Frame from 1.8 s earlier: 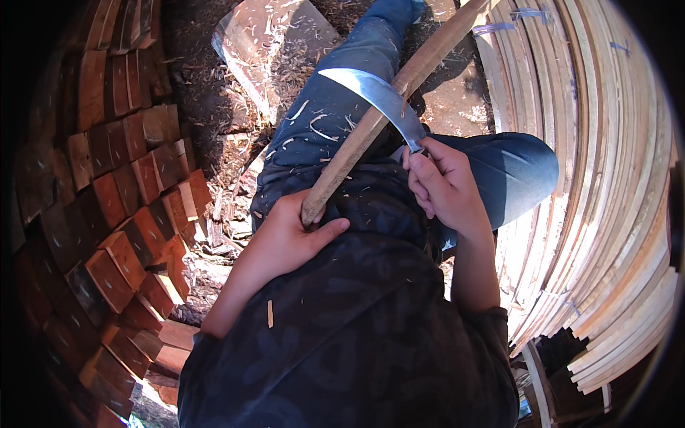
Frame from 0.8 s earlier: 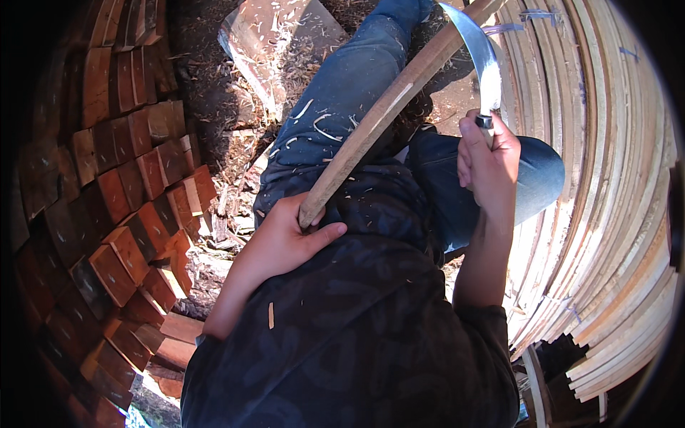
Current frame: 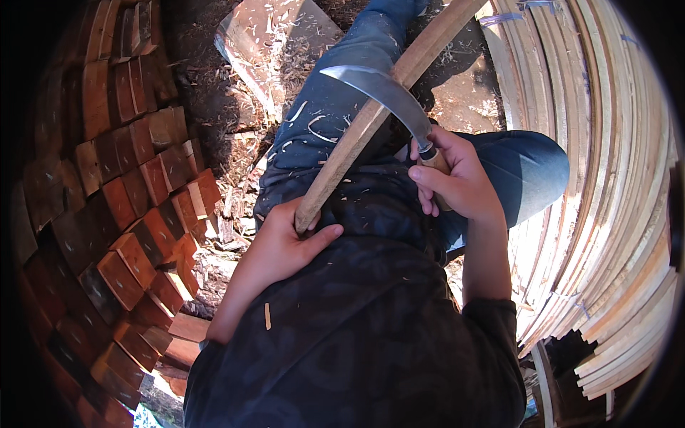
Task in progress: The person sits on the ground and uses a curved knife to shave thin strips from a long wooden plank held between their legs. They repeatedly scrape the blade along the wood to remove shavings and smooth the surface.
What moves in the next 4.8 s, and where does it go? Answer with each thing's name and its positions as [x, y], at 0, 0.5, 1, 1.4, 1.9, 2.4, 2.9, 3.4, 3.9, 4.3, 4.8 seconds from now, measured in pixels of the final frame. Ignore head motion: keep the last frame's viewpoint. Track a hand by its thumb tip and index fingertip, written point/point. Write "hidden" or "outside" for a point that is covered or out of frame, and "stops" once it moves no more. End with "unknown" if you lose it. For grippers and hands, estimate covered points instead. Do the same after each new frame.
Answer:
curved knife with wooden handle: [400, 103] [391, 123] [365, 127] [413, 95] [415, 92] [413, 100] [410, 96] [409, 100] [417, 91] [425, 84] [353, 146]
left hand: [342, 231]/[306, 232] [343, 228]/[312, 224] [345, 228]/[316, 221] [343, 224]/[320, 212] [344, 227]/[312, 225] [344, 228]/[317, 221] [348, 228]/[312, 224] [348, 229]/[313, 226] [346, 228]/[312, 226] [353, 224]/[320, 221] [350, 227]/[317, 222]
right hand: [409, 168]/[412, 166] [420, 156]/[434, 160] [400, 156]/[431, 165] [417, 142]/[443, 158] [426, 135]/[449, 144] [424, 152]/[421, 167] [420, 144]/[419, 156] [423, 156]/[423, 175] [433, 142]/[434, 165] [428, 137]/[432, 157] [388, 184]/[400, 175]

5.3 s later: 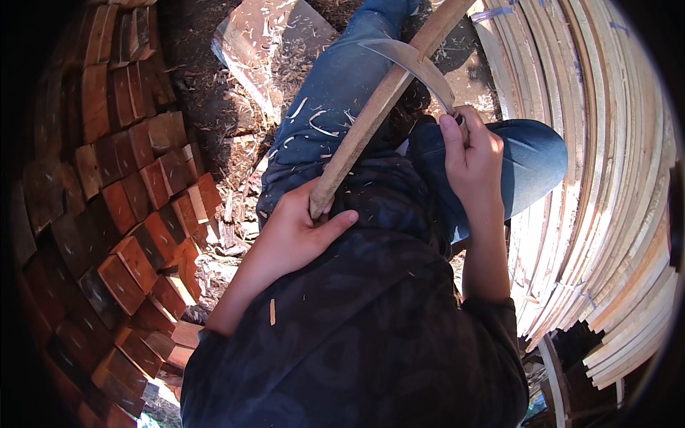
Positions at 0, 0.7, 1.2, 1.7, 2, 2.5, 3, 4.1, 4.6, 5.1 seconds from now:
curved knife with wooden handle: [428, 74] [344, 129] [412, 65] [399, 79] [366, 109] [427, 59] [436, 49] [452, 59] [457, 66] [456, 68]
long tapered wooden plank: [383, 98] [375, 98] [368, 101] [376, 102] [385, 97] [393, 97] stops
left hand: [356, 216]/[322, 213] [353, 218]/[324, 214] [350, 217]/[315, 214] [355, 216]/[326, 208] [359, 218]/[327, 211] [363, 217]/[331, 211] [368, 216]/[334, 208] [369, 211]/[337, 205] [374, 215]/[341, 208] [378, 211]/[344, 202]
right hand: [423, 130]/[438, 125] [388, 146]/[413, 152] [423, 112]/[435, 128] [412, 125]/[439, 130] [406, 132]/[438, 134] [441, 103]/[464, 115] [461, 86]/[489, 88] [449, 112]/[472, 130] [464, 115]/[485, 126] [461, 113]/[460, 136]

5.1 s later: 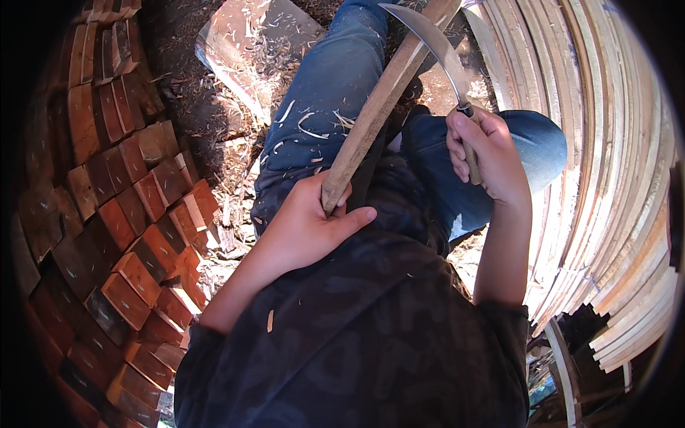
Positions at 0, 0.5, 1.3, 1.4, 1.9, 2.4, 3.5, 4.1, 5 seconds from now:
curved knife with wooden handle: [447, 59] [450, 53] [436, 57] [436, 58] [541, 80] [445, 56] [509, 28] [491, 25] [503, 17]
long tapered wooden plank: [386, 94] [385, 94] [384, 91] [384, 90] [371, 94] [372, 94] [427, 97] [422, 89] [435, 75]
left hand: [373, 215]/[338, 208] [370, 211]/[337, 203] [369, 213]/[335, 206] [370, 213]/[336, 205] [361, 207]/[329, 203] [365, 208]/[333, 206] [422, 221]/[378, 203] [417, 207]/[387, 190] [419, 200]/[391, 186]
right hand: [455, 107]/[456, 131] [449, 102]/[454, 114] [463, 104]/[458, 134] [462, 105]/[454, 132] [519, 127]/[513, 129] [445, 112]/[454, 114] [516, 71]/[536, 77] [506, 74]/[517, 86] [518, 64]/[536, 80]

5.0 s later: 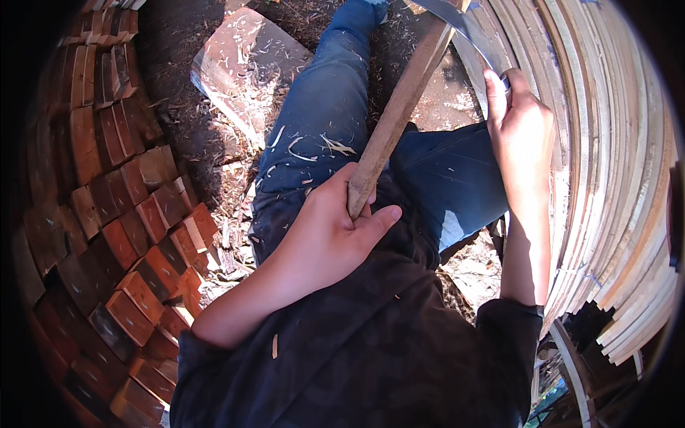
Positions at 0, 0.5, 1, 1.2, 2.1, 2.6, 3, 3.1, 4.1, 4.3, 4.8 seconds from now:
curved knife with wooden handle: [469, 30] [478, 36] [474, 33] [484, 32] [478, 24] [473, 24] [447, 23] [448, 27] [399, 57] [396, 61] [414, 47]
long tapered wooden plank: [405, 96] [417, 90] [417, 87] [421, 89] [409, 95] [403, 93] [399, 86] [399, 90] [390, 79] [389, 80] [384, 70]
left hand: [397, 213]/[370, 202] [400, 215]/[371, 207] [402, 216]/[375, 207] [408, 217]/[381, 210] [397, 218]/[371, 206] [387, 216]/[362, 202] [377, 222]/[354, 211] [375, 218]/[351, 208] [378, 200]/[354, 187] [379, 197]/[353, 189] [371, 198]/[346, 191]
right hand: [485, 75]/[506, 87] [504, 79]/[523, 95] [492, 71]/[515, 83] [508, 69]/[537, 82] [493, 75]/[501, 87] [483, 67]/[497, 86] [471, 61]/[489, 76] [472, 54]/[491, 68] [455, 57]/[488, 70] [443, 62]/[479, 75] [462, 37]/[491, 55]

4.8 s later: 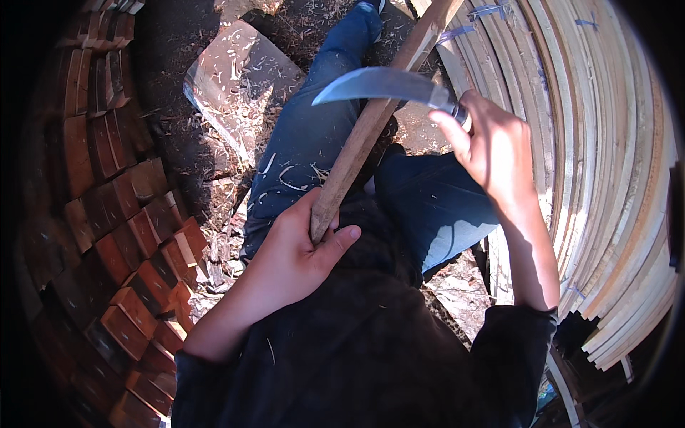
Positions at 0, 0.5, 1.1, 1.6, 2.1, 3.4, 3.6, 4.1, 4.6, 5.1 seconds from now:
curved knife with wooden handle: [407, 86] [415, 69] [422, 43] [405, 71] [425, 55] [417, 31] [368, 83] [435, 33] [408, 45] [410, 41]
long tapered wooden plank: [376, 114] [371, 109] [365, 89] [369, 95] [339, 96] [348, 102] [350, 108] [357, 105] stops
left hand: [359, 239]/[337, 231] [348, 240]/[323, 232] [336, 240]/[311, 226] [328, 255]/[308, 242] [308, 250]/[285, 234] [314, 253]/[291, 238] [314, 254]/[293, 240] [320, 248]/[299, 234] [321, 245]/[303, 226] [315, 239]/[296, 227]
right hand: [454, 78]/[482, 93] [426, 110]/[456, 121] [435, 65]/[470, 78] [426, 89]/[458, 93] [432, 93]/[459, 95] [455, 65]/[478, 75] [407, 103]/[446, 107] [436, 79]/[467, 97] [418, 86]/[456, 102] [426, 77]/[461, 93]

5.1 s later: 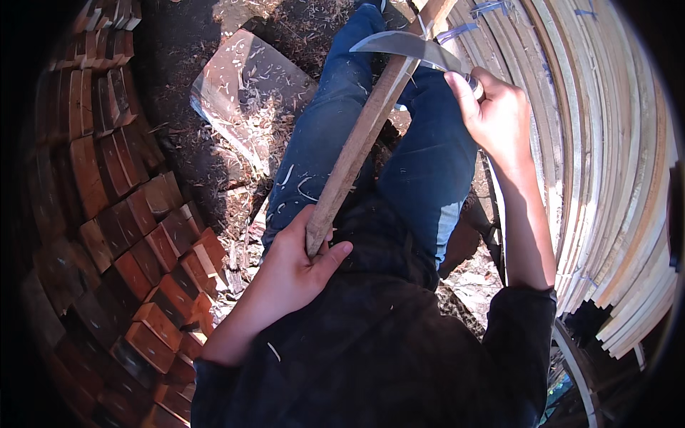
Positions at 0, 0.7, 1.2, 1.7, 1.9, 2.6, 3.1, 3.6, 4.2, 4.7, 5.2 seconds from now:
curved knife with wooden handle: [422, 49] [488, 42] [422, 136] [474, 114] [445, 109] [324, 135] [329, 118] [349, 92] [333, 85] [393, 68] [362, 54]
long tapered wooden plank: [374, 113] [380, 98] [381, 68] [368, 30] [362, 10] [344, 40] [328, 60] [330, 60] [324, 60] [304, 66] [310, 64]
left hand: [343, 249]/[324, 238] [334, 271]/[314, 262] [320, 242]/[308, 239] [251, 268]/[219, 264] [246, 250]/[213, 247] [269, 220]/[235, 210] [265, 220]/[234, 207] [270, 216]/[241, 210] [264, 215]/[238, 205] [249, 217]/[227, 202] [255, 214]/[226, 211]
right hand: [439, 86]/[472, 98] [497, 73]/[520, 86] [417, 161]/[409, 171] [444, 149]/[447, 147] [429, 156]/[422, 147] [354, 170]/[360, 151] [362, 145]/[371, 123] [378, 127]/[389, 107] [374, 108]/[388, 90] [413, 111]/[419, 100] [393, 88]/[409, 71]

